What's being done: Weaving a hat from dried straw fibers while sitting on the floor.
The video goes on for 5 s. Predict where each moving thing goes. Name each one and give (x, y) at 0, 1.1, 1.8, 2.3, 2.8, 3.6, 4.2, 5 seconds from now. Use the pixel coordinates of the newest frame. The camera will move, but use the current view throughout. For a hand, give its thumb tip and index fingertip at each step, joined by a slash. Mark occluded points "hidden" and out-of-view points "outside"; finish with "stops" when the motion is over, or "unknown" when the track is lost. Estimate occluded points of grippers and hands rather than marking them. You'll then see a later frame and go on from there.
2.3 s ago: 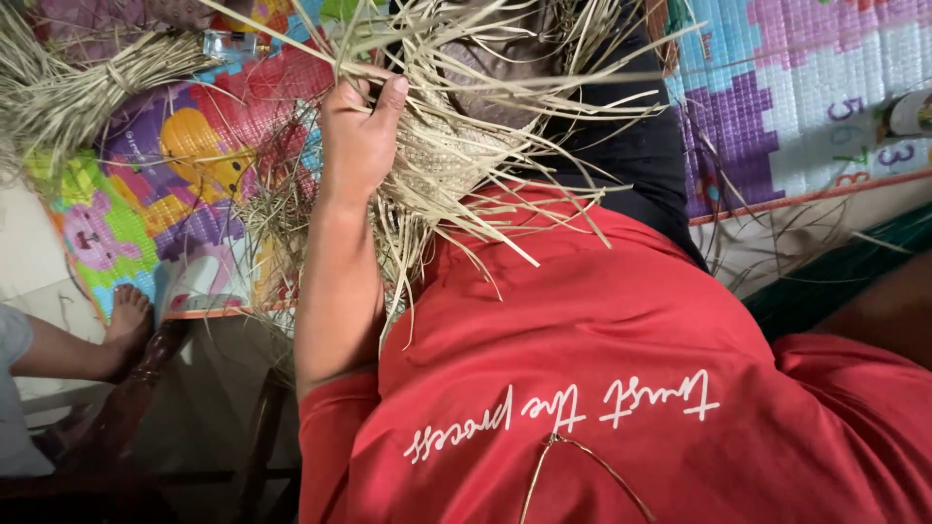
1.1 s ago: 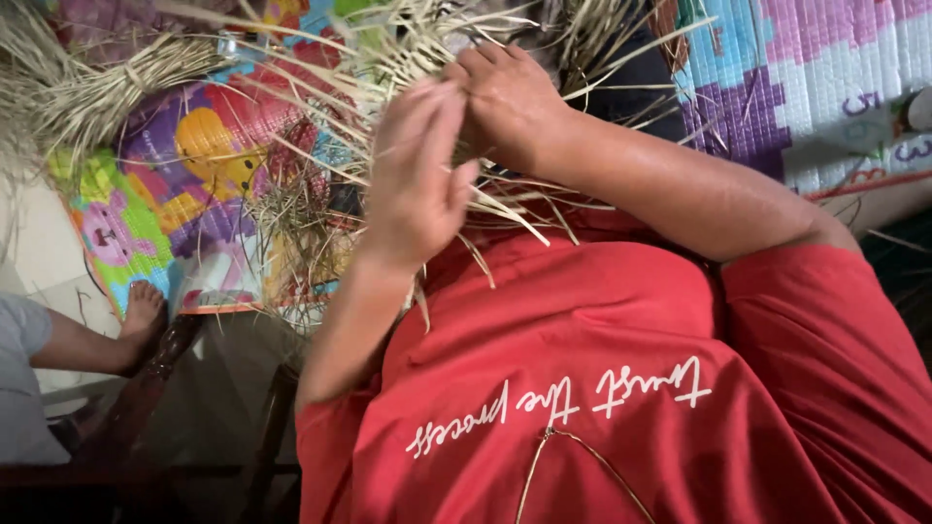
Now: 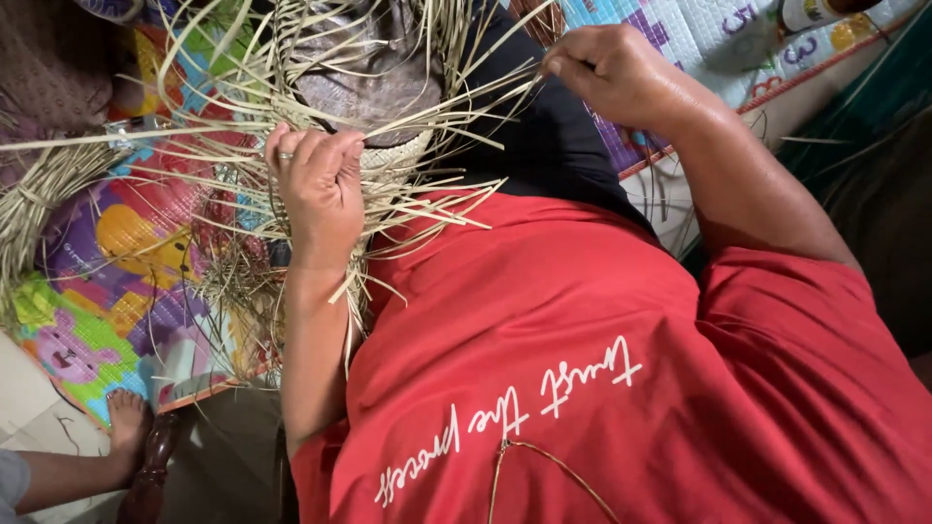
partly woven straw hat: (357, 116) (355, 109) (364, 107) (361, 151) (361, 151) (363, 133) (364, 139) (360, 153)
left hand: (359, 139)/(365, 137) (352, 126)/(357, 132) (419, 161)/(425, 160) (121, 314)/(145, 320) (229, 405)/(233, 409) (279, 175)/(289, 150) (282, 165)/(293, 155) (290, 148)/(298, 161)
right hand: (561, 67)/(552, 69) (556, 40)/(578, 59) (458, 177)/(460, 168) outside outside (368, 229)/(342, 217) (335, 165)/(320, 161) (299, 162)/(296, 164)

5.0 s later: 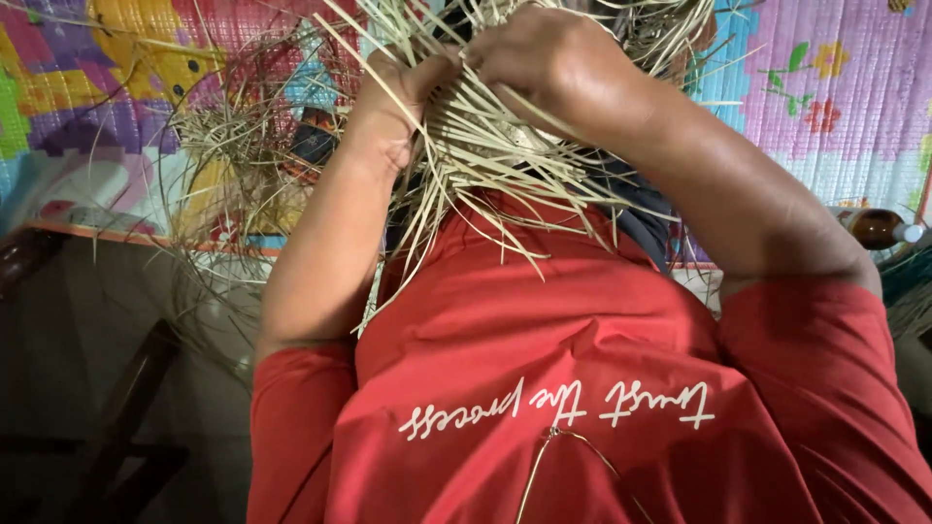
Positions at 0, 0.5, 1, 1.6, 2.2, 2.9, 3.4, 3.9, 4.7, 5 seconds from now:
partly woven straw hat: (495, 102) (508, 99) (524, 97) (521, 99) (513, 103) (511, 107) (516, 105) (509, 102) stops
left hand: (455, 54)/(440, 70) (459, 52)/(445, 72) (470, 59)/(472, 72) (464, 67)/(469, 70) (462, 57)/(454, 46) (464, 50)/(465, 57) (471, 53)/(475, 67) (458, 57)/(444, 80) (439, 74)/(439, 97) (436, 77)/(439, 97)
right hand: (491, 77)/(490, 77) (522, 41)/(506, 39) (505, 90)/(505, 97) (500, 61)/(498, 69) (473, 45)/(470, 45) (498, 38)/(512, 68) (495, 43)/(503, 62) outside/(540, 15) (485, 93)/(484, 88) (480, 75)/(482, 76)

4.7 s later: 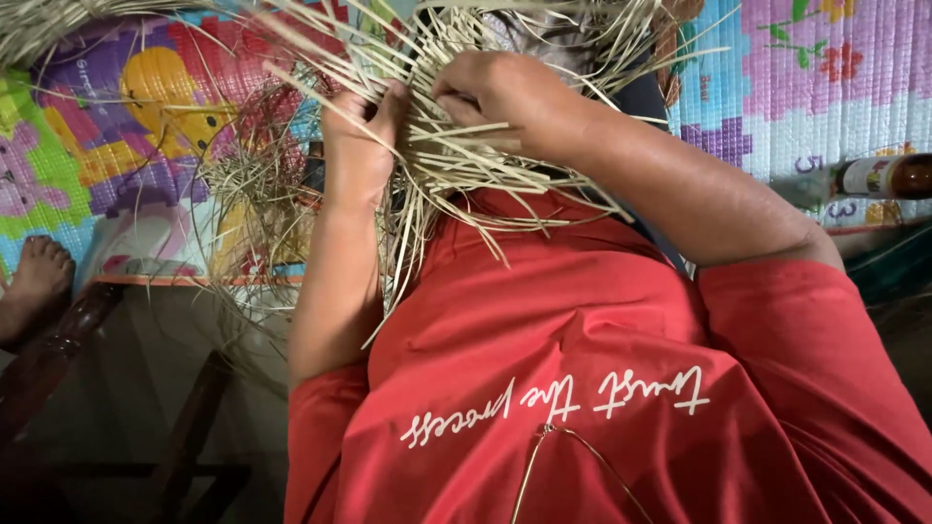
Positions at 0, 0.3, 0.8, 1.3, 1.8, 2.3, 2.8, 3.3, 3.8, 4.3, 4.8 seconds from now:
left hand: (405, 91)/(408, 113) (404, 94)/(408, 113) (409, 98)/(411, 93) (413, 97)/(417, 110) (412, 96)/(411, 106) (411, 104)/(410, 112) (407, 92)/(407, 101) (406, 93)/(405, 83) (409, 91)/(405, 87) (392, 59)/(397, 54) (401, 107)/(398, 106)
right hand: (448, 102)/(448, 98) (442, 86)/(443, 87) (456, 91)/(425, 72) (426, 78)/(401, 80) (442, 89)/(427, 93) (428, 72)/(402, 69) (443, 87)/(425, 87) (417, 70)/(408, 58) (447, 65)/(410, 68) (440, 115)/(445, 102) (432, 101)/(454, 99)

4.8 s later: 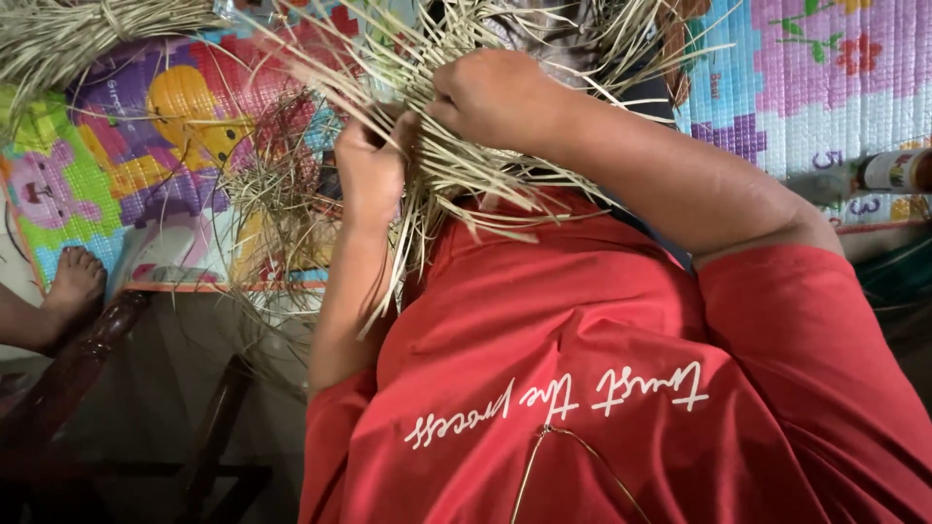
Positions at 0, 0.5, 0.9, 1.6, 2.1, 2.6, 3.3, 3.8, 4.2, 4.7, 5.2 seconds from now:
left hand: (410, 113)/(408, 112) (404, 114)/(386, 120) (406, 123)/(404, 136) (406, 129)/(405, 140) (403, 119)/(400, 121) (396, 118)/(402, 122) (411, 122)/(413, 118) (420, 118)/(417, 130) (405, 102)/(411, 119) (404, 139)/(406, 139) (405, 139)/(402, 131)
right hand: (441, 106)/(463, 103) (456, 115)/(473, 94) (438, 104)/(421, 91) (440, 115)/(417, 119) (404, 108)/(391, 101) (417, 115)/(407, 111) (416, 92)/(401, 93) (418, 106)/(402, 100) (433, 123)/(424, 111) (440, 114)/(442, 114) (405, 123)/(394, 117)

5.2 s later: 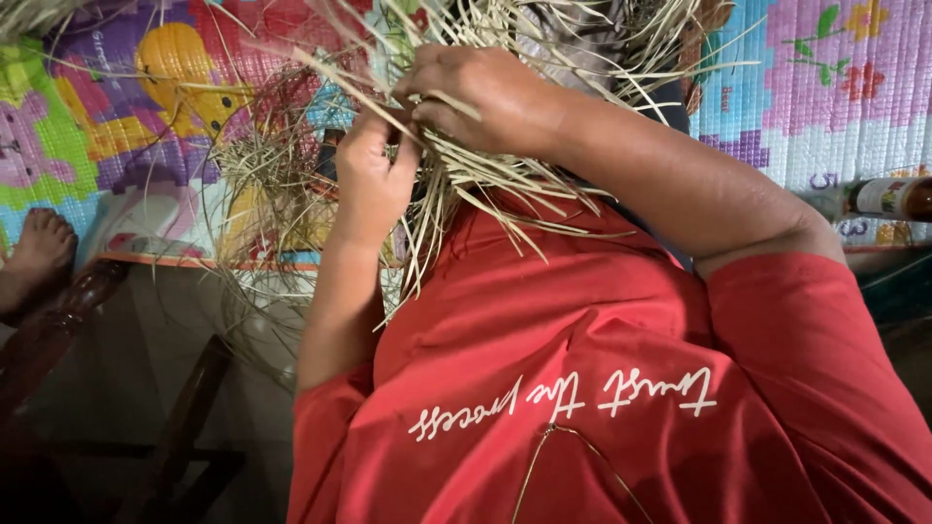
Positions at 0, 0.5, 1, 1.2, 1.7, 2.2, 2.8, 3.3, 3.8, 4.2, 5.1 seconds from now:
partly woven straw hat: (502, 102) (507, 100) (516, 100) (512, 99) (521, 95) (514, 88) (493, 98) (494, 83) stops
left hand: (420, 130)/(419, 121) (413, 123)/(414, 132) (429, 124)/(430, 118) (421, 125)/(429, 130) (416, 120)/(420, 119) (408, 86)/(394, 111) (425, 120)/(415, 157) (387, 214)/(387, 227) (414, 226)/(412, 222) (399, 222)/(396, 222) (325, 188)/(341, 196)
right hand: (424, 112)/(413, 106) (446, 123)/(425, 119) (433, 115)/(418, 96) (436, 121)/(432, 121) (408, 120)/(407, 103) (465, 182)/(470, 164) (473, 185)/(472, 173) (557, 157)/(554, 148) (599, 122)/(599, 131) (603, 115)/(602, 119) (611, 125)/(607, 125)

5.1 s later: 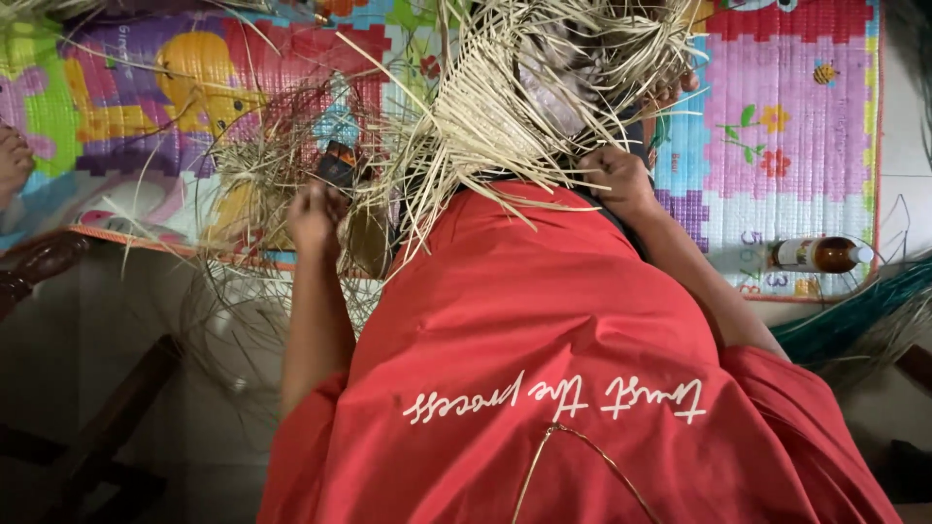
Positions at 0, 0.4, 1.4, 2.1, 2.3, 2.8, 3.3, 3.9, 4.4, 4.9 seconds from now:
single straw strand: hidden hidden (282, 213) (406, 219) (399, 221) (405, 202) (371, 193) (388, 169) (451, 168) (202, 177)
left hand: (315, 181)/(329, 192) (373, 239)/(367, 237) (153, 238)/(150, 234) (458, 250)/(465, 254) (447, 267)/(457, 268) (448, 234)/(453, 223) (443, 201)/(453, 193) (452, 199)/(450, 205) (433, 208)/(440, 217) (180, 198)/(154, 188)
right hand: (586, 168)/(583, 168) (583, 159)/(582, 163) (586, 173)/(584, 169) (484, 233)/(470, 220) (487, 231)/(470, 210) (486, 199)/(479, 197) (471, 202)/(465, 192) (467, 174)/(461, 181) (503, 118)/(496, 127) (643, 11)/(625, 26)

